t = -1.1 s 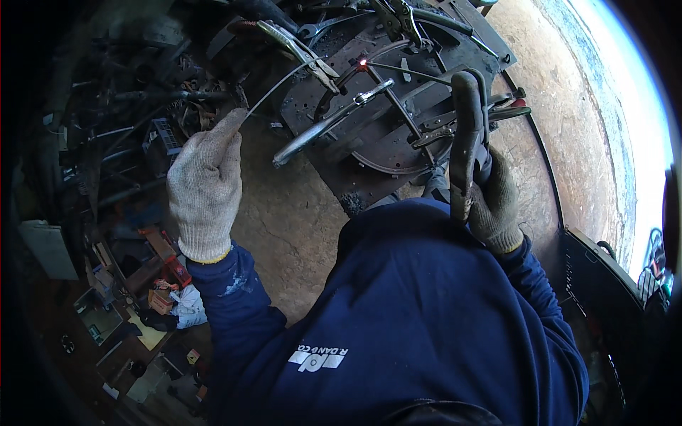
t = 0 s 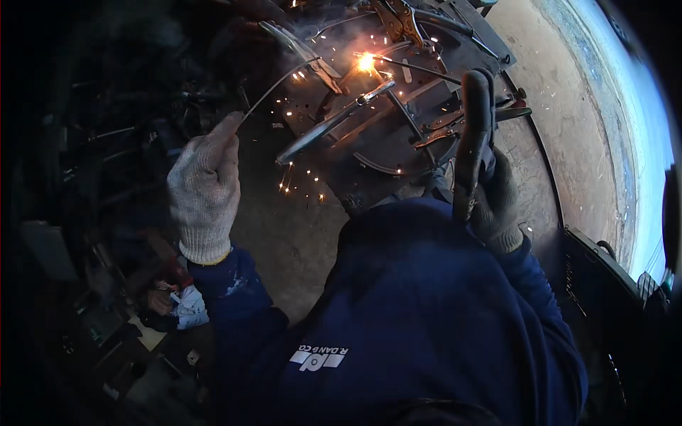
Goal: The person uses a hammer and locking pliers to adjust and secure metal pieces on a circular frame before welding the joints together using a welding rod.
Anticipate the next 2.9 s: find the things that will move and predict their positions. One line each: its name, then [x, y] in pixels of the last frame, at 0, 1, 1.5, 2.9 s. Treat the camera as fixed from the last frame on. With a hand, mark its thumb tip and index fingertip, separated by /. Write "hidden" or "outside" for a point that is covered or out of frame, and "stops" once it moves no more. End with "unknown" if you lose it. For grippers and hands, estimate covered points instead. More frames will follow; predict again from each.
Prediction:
black electrode holder with welding electrode: [474, 133] [471, 133] [469, 133] [563, 132]
thin metal filler rod: [277, 83] [275, 82] [275, 81] [217, 85]
left hand: [231, 139]/[235, 115] [225, 143]/[229, 118] [232, 133]/[234, 109] [199, 150]/[196, 131]
right hand: [458, 181]/[476, 143] [468, 171]/[465, 154] [461, 180]/[477, 142] [540, 167]/[548, 132]

